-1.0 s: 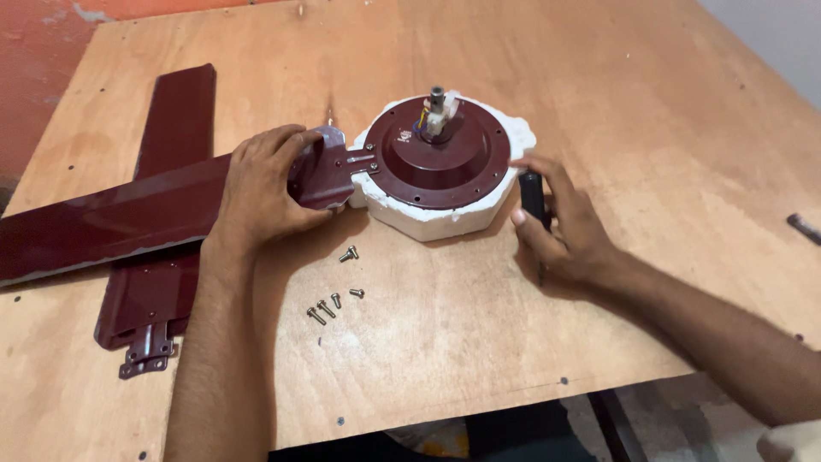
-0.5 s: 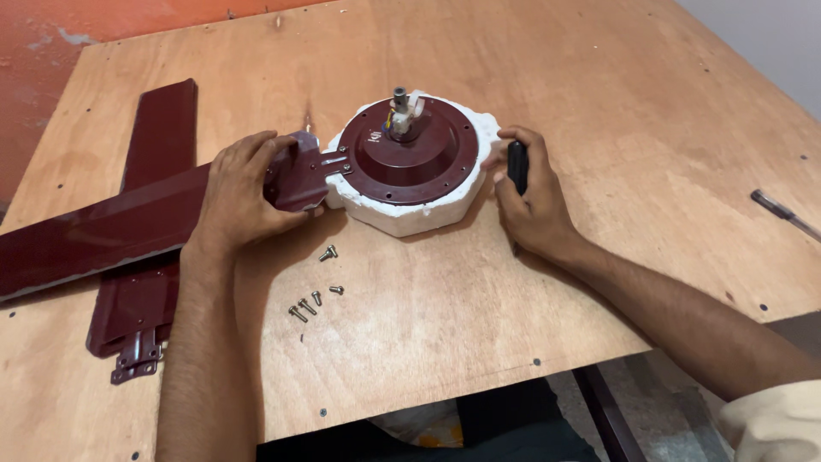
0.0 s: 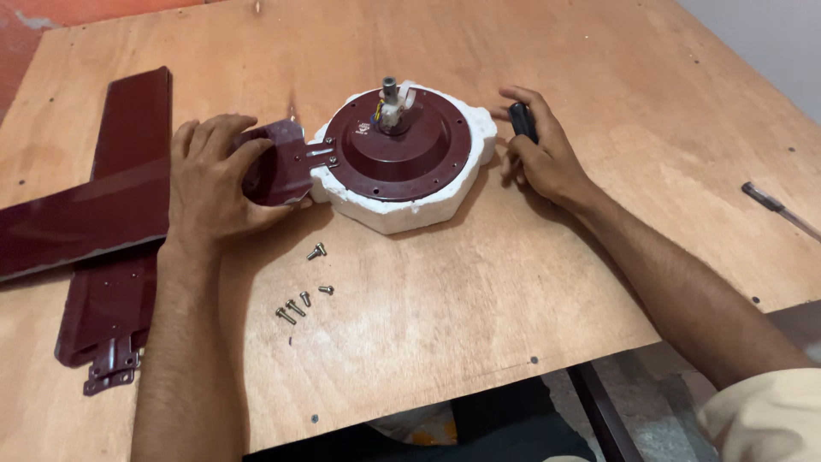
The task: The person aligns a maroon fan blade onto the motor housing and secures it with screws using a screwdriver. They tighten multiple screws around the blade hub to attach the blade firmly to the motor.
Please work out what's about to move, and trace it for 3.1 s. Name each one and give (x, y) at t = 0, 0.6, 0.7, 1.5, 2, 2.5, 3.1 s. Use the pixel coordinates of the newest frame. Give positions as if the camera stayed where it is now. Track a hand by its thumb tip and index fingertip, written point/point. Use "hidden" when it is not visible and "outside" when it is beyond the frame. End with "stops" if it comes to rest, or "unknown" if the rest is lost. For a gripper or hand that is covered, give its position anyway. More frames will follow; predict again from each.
maroon fan motor with attached blade on white foam base: (395, 145) (389, 182) (391, 181) (365, 202) (361, 203) (385, 201) (413, 182)
black-handled screwdriver: (523, 128) (542, 126) (537, 136) (501, 181) (460, 166) (481, 183) hidden
left hand: (310, 203)/(265, 146) (267, 157)/(238, 115) (284, 156)/(270, 118) (338, 139)/(292, 112) (344, 258)/(278, 214) (376, 310)/(308, 166) (367, 262)/(344, 129)
right hand: (517, 143)/(503, 92) (525, 140)/(519, 115) (520, 140)/(513, 114) (477, 188)/(466, 170) (439, 176)/(427, 134) (448, 217)/(447, 163) (474, 265)/(458, 170)

